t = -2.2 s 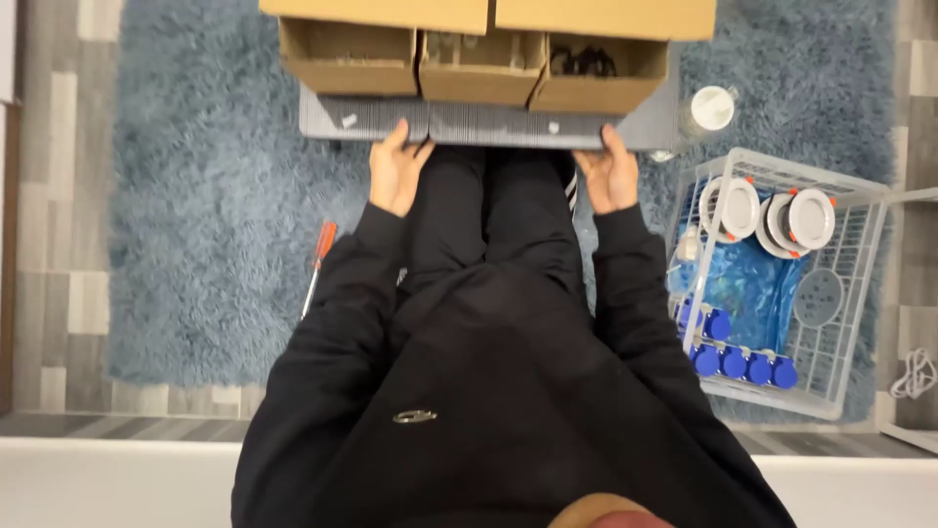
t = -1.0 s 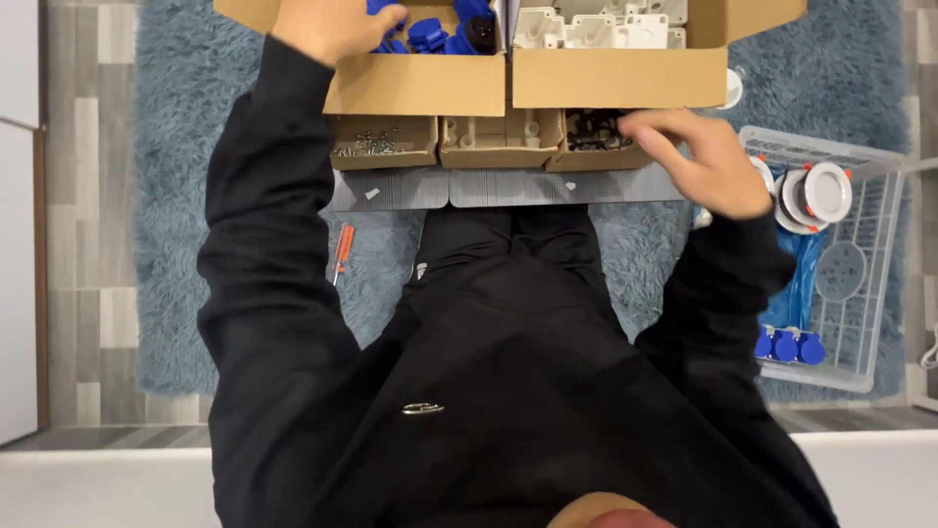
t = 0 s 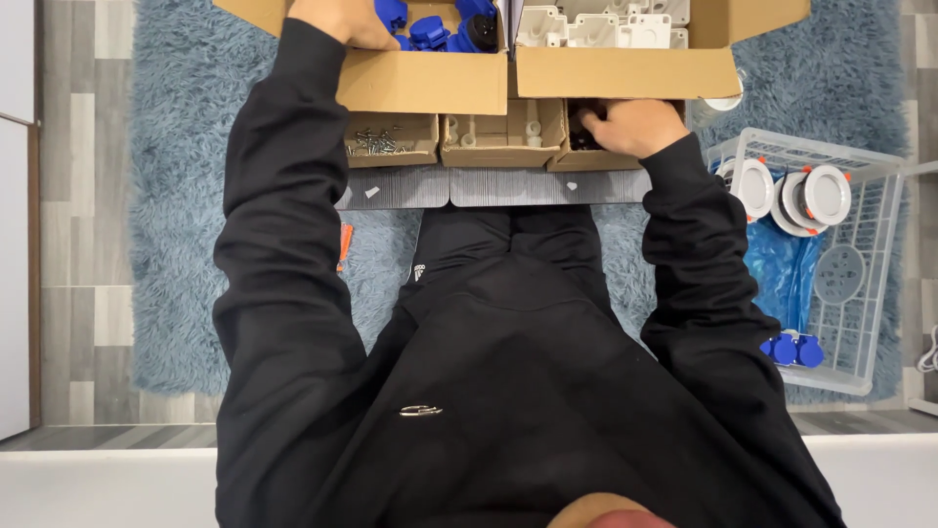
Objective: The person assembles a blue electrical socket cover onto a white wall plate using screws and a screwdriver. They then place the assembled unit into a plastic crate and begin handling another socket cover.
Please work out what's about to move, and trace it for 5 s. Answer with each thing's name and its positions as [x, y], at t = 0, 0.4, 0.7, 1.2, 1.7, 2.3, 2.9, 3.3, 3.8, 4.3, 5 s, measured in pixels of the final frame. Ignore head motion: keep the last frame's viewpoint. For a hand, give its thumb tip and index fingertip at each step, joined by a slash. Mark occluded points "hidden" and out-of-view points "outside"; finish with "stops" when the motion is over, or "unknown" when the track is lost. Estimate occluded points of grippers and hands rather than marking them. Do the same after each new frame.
blue socket cover with black insert: hidden [432, 57] [491, 190] [506, 191] [510, 187] stops
black rubber gasket: hidden hidden [625, 123] [582, 196] [523, 213] [511, 200] [507, 190] [511, 188] [509, 190] [508, 193] [504, 187]
right hand: [587, 113]/[600, 112] [616, 124]/[613, 120] [636, 132]/[634, 120] [601, 178]/[607, 159] [529, 215]/[533, 206] [528, 205]/[526, 202] [522, 195]/[522, 193] [522, 192]/[522, 188] [523, 198]/[520, 194] stops

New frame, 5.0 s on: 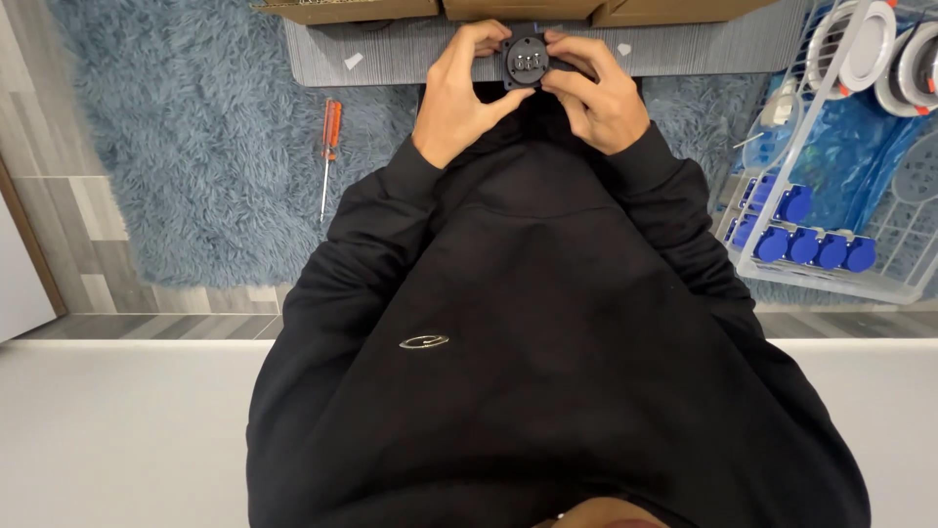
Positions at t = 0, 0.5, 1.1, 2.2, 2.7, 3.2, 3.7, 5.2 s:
blue socket cover with black insert: [525, 60] [526, 66] [546, 95] [531, 97] [519, 77] [504, 68] [533, 109] [499, 152]
black rubber gasket: [525, 65] [526, 69] [546, 85] [528, 88] [510, 70] [497, 65] hidden hidden
white plastic socket base: hidden hidden hidden hidden hidden hidden [576, 113] [498, 108]
left hand: [527, 94]/[502, 34] [522, 96]/[506, 43] [543, 120]/[536, 65] [511, 94]/[496, 95] [506, 85]/[485, 77] [506, 94]/[476, 57] [541, 149]/[532, 94] [523, 186]/[500, 79]
right hand: [553, 87]/[543, 84] [549, 93]/[551, 78] [570, 76]/[568, 58] outside unknown

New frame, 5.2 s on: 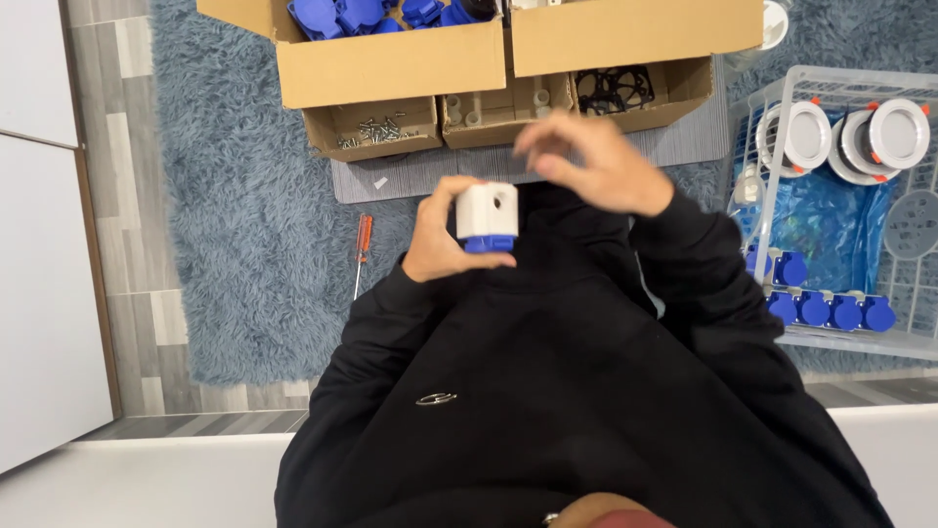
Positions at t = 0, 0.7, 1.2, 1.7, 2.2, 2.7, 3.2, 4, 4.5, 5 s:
blue socket cover with black insert: [490, 242] [478, 213] [485, 196] [479, 197] [484, 208] [481, 213] [491, 218] [516, 217] [521, 178] [527, 163]
white plastic socket base: [487, 210] [475, 186] [478, 172] [473, 172] [488, 183] [486, 189] [491, 194] [514, 190] [499, 191] [512, 184]
small white cable gland: hidden hidden hidden [494, 119] [527, 182] [516, 194] [522, 199] [539, 191] hidden hidden
left hand: [514, 267]/[486, 190] [497, 227]/[473, 169] [505, 203]/[474, 156] [499, 206]/[473, 150] [503, 220]/[486, 151] [497, 217]/[495, 170] [510, 222]/[498, 181] [538, 225]/[515, 177] [410, 219]/[413, 194] [379, 237]/[355, 236]
right hand: [534, 165]/[522, 150] [484, 126]/[504, 147] [471, 124]/[488, 145] [496, 125]/[495, 116] [522, 192]/[526, 171] [517, 200]/[515, 188] [522, 206]/[521, 196] [536, 186]/[532, 179] [527, 197]/[534, 154] [531, 188]/[543, 144]

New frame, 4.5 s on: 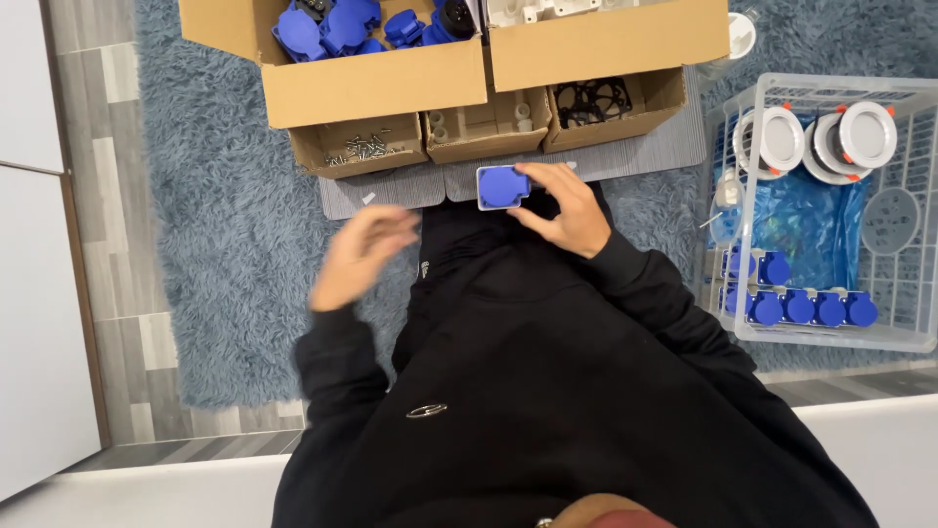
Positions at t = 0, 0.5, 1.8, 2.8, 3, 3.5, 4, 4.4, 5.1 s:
orange-handled screwdriver: [354, 268] [355, 264] [467, 197] [425, 124] [455, 115] [485, 108] [495, 103] [502, 108] [531, 124]
small metal screw: hidden hidden hidden hidden [369, 138] [374, 135] [373, 127] [380, 134] [414, 160]
left hand: [396, 230]/[398, 206] [368, 250]/[345, 249] [484, 233]/[468, 225] [443, 203]/[435, 190] [383, 157]/[360, 138] [386, 140]/[382, 118] [381, 130]/[377, 115] [388, 139]/[382, 123] [423, 169]/[410, 155]
right hand: [510, 205]/[515, 162] [514, 196]/[524, 152] [489, 221]/[483, 192] [463, 127]/[466, 94] [501, 112]/[520, 70] [542, 104]/[570, 66] [552, 99]/[584, 61] [560, 103]/[594, 63] [591, 119]/[629, 60]

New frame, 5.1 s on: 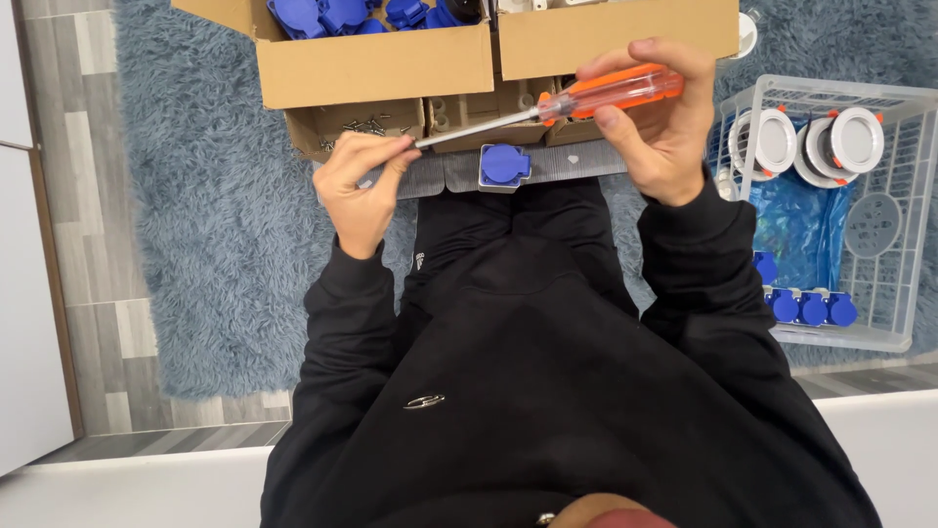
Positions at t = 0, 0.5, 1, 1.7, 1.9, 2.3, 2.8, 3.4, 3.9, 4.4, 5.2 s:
orange-handled screwdriver: [544, 110] [591, 99] [580, 78] [570, 86] [567, 86] [555, 97] [556, 89] [545, 101] [549, 105] [547, 97] [540, 110]
small metal screw: [412, 145] [491, 167] [516, 143] [514, 144] stops
left hand: [419, 155]/[407, 140] [505, 190]/[487, 146] [526, 187]/[506, 151] stops
right hand: [596, 110]/[641, 50] [629, 74]/outside [600, 53]/outside [593, 63]/outside [589, 65]/outside [580, 90]/[589, 23] [522, 86]/outside [527, 95]/[555, 13] [585, 101]/[548, 5] [516, 92]/[545, 16] [533, 111]/[537, 40]

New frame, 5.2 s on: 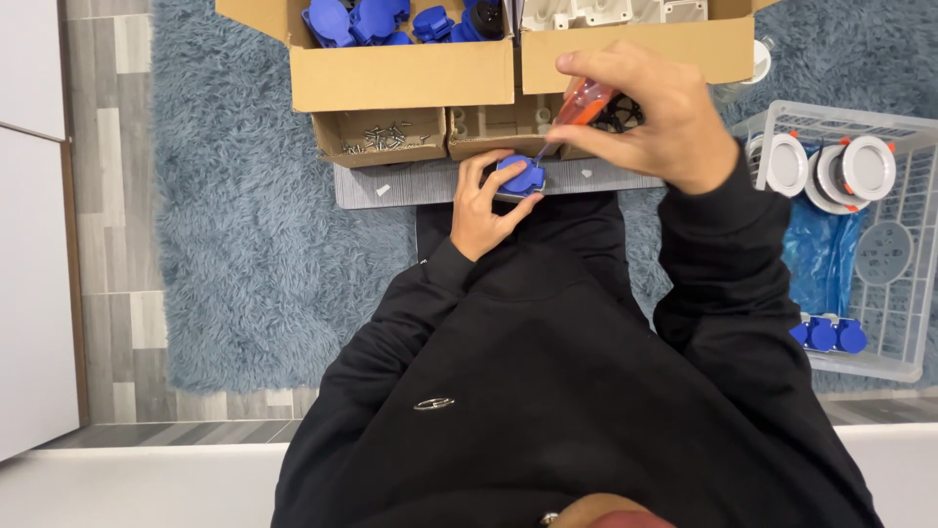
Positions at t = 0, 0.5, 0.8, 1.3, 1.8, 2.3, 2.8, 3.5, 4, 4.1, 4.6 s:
orange-handled screwdriver: [563, 126] [569, 124] [568, 130] [565, 130] [574, 122] [567, 92] [447, 118] [485, 106] [525, 104] [528, 104] [557, 109]
small metal screw: hidden hidden hidden hidden hidden hidden hidden [397, 123] [404, 123] [407, 126] [412, 137]
left hand: [538, 197]/[522, 164] [537, 197]/[521, 164] [537, 196]/[520, 164] [537, 197]/[520, 164] [539, 195]/[522, 163] [540, 196]/[523, 165] [537, 194]/[518, 173] [415, 148]/[392, 125] [406, 133]/[400, 118] [411, 134]/[402, 117] [410, 147]/[402, 138]
right hand: [555, 127]/[564, 61] [578, 121]/[572, 54] [568, 139]/[568, 75] [565, 136]/[557, 62] [546, 107]/[575, 54] [591, 73]/[670, 23] [463, 130]/[479, 97] [505, 113]/[545, 75] [558, 105]/[613, 75] [561, 106]/[617, 75] [597, 103]/[655, 76]

